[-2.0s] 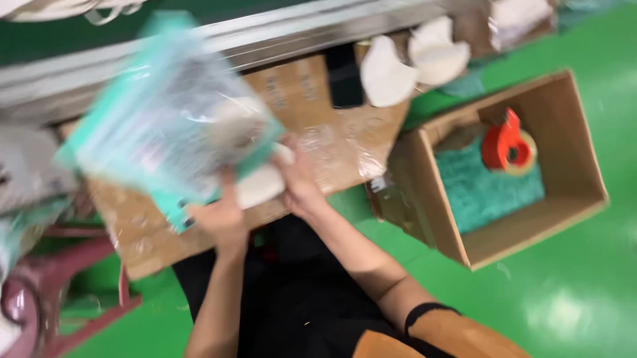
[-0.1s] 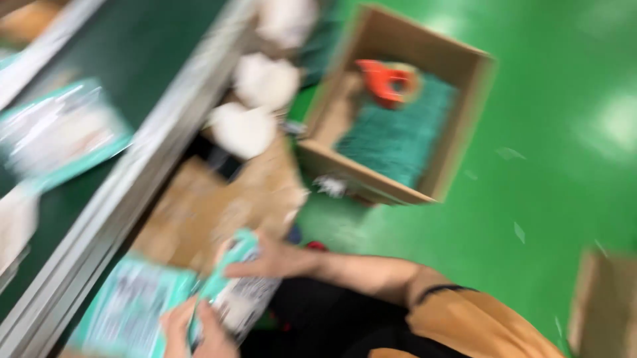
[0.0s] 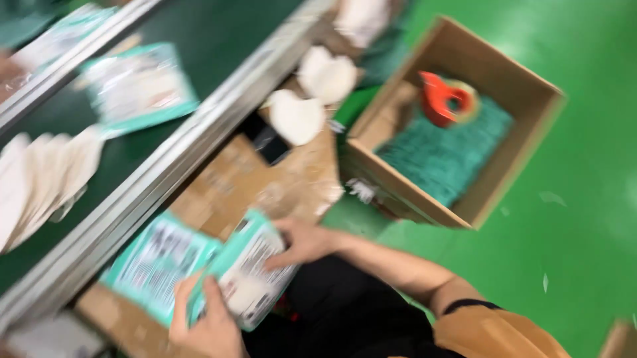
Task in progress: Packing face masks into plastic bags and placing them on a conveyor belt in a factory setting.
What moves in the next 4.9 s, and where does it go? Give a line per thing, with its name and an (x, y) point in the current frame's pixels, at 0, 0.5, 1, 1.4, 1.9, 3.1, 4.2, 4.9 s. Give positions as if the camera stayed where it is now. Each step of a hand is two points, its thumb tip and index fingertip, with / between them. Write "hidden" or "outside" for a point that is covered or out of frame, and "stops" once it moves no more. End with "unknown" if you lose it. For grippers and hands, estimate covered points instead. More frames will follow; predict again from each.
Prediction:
teal plastic mask bag: (247, 271) (97, 102) stops
stack of white face masks: (45, 184) (45, 184) (4, 177) (261, 214) (282, 202) (273, 191) (242, 240) (232, 211)
teal plastic mask bag: (159, 264) (159, 264) (159, 264) (159, 264) (159, 264) (159, 264) (184, 261) (181, 235)
left hand: (213, 276)/(205, 270) (262, 300)/(243, 291) (21, 195)/outside (208, 245)/(200, 220) (260, 248)/(194, 224) (251, 240)/(208, 227) (190, 315)/(180, 311) (201, 291)/(191, 284)
right hand: (268, 260)/(255, 241) (259, 151)/(251, 149) (253, 204)/(248, 205) (237, 228)/(223, 188) (257, 241)/(253, 175) (270, 214)/(257, 194) (208, 278)/(201, 267) (234, 265)/(224, 263)

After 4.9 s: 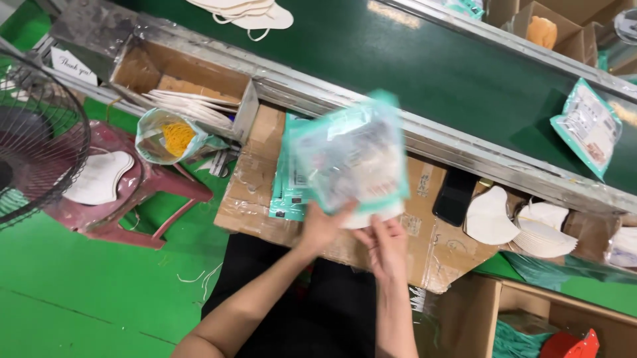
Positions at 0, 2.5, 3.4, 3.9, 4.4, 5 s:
teal plastic mask bag: (350, 159) (405, 253) hidden hidden hidden hidden
stack of white face masks: (244, 12) hidden (340, 32) (430, 190) (368, 208) (420, 230)
right hand: (373, 219)/(367, 210) (417, 245)/(415, 243) (554, 214)/(546, 191) (450, 207)/(465, 185) (376, 226)/(408, 202) (396, 245)/(460, 220)

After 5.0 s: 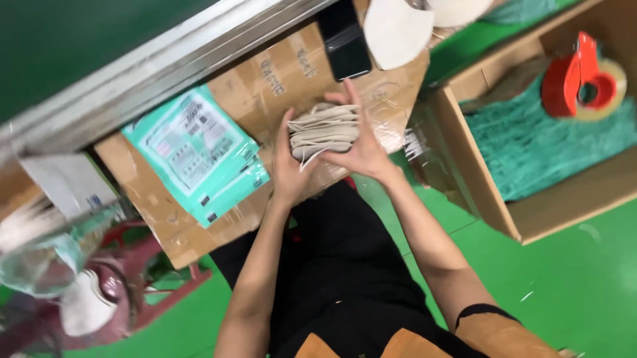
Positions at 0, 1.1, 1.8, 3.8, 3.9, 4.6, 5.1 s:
stack of white face masks: (323, 133) (267, 170) (263, 159) hidden hidden hidden hidden
teal plastic mask bag: (191, 147) (179, 166) (202, 121) (281, 230) (296, 227) outside hidden
stack of white face masks: hidden outside outside outside outside outside (291, 99)
left hand: (329, 158)/(290, 114) (215, 195)/(212, 185) (230, 195)/(206, 189) (247, 257)/(248, 247) (256, 248)/(255, 239) outside (282, 124)/(299, 83)
right hand: (321, 161)/(352, 85) (280, 150)/(276, 138) (268, 144)/(268, 133) unknown

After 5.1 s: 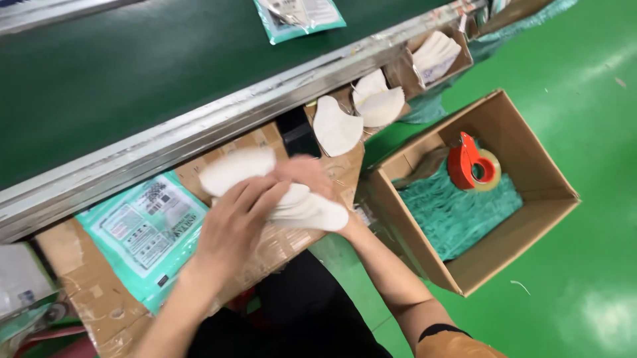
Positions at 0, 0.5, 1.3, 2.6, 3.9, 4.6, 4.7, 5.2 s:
stack of white face masks: (277, 191) (280, 215) (268, 206) (208, 261) hidden hidden hidden hidden
teal plastic mask bag: (144, 231) (144, 231) (143, 237) (161, 217) (241, 286) (243, 292) (242, 302) (256, 303)
left hand: (257, 210)/(274, 179) (289, 234)/(242, 191) (194, 263)/(189, 248) (180, 268)/(140, 259) (187, 293)/(186, 290) (206, 291)/(202, 289) (206, 297)/(202, 296) (253, 295)/(248, 294)
right hand: (291, 192)/(293, 158) (285, 230)/(288, 178) (291, 194)/(286, 180) (227, 230)/(224, 214) (278, 227)/(277, 221) (270, 260)/(271, 258) (267, 266)/(270, 261) (272, 290)/(275, 281)

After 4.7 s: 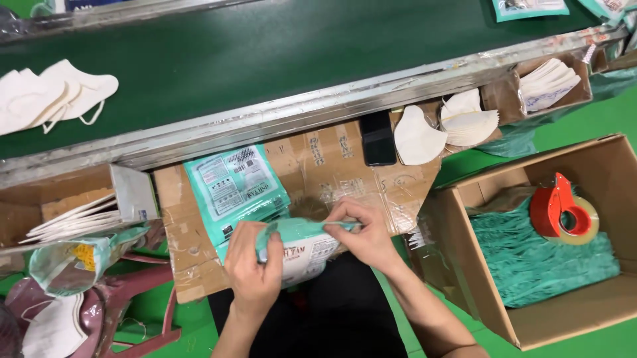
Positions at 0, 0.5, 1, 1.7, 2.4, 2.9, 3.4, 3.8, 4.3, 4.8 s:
teal plastic mask bag: (302, 249) (316, 250) (357, 228) (552, 2) (552, 2) (552, 2) (552, 2) hidden hidden hidden
left hand: (275, 233)/(272, 231) (313, 245)/(310, 241) (329, 222)/(328, 214) (429, 104)/(431, 59) (467, 96)/(471, 55) (472, 98)/(482, 56) (474, 100)/(485, 59) (470, 102)/(482, 59) (467, 99)/(478, 59) (461, 89)/(476, 53)
right hand: (328, 228)/(332, 225) (329, 249)/(333, 242) (365, 231)/(366, 225) (607, 46)/(601, 50) (559, 77)/(565, 81) unknown

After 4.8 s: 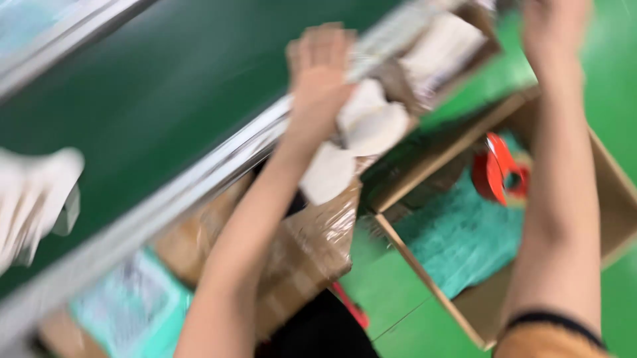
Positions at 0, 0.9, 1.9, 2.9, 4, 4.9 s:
stack of white face masks: (35, 204) (10, 239) (241, 282) (187, 302) (172, 265) hidden
teal plastic mask bag: (127, 303) (127, 303) (127, 303) (117, 311) (159, 273) outside
left hand: (350, 83)/(347, 34) (42, 237)/(29, 222) (247, 301)/(185, 276) (137, 339)/(131, 342) (176, 336)/(170, 319) outside
right hand: (530, 16)/(526, 10) (177, 315)/(150, 307) (225, 317)/(225, 252) (176, 304)/(171, 287) (195, 307)/(193, 300) (202, 312)/(201, 311)

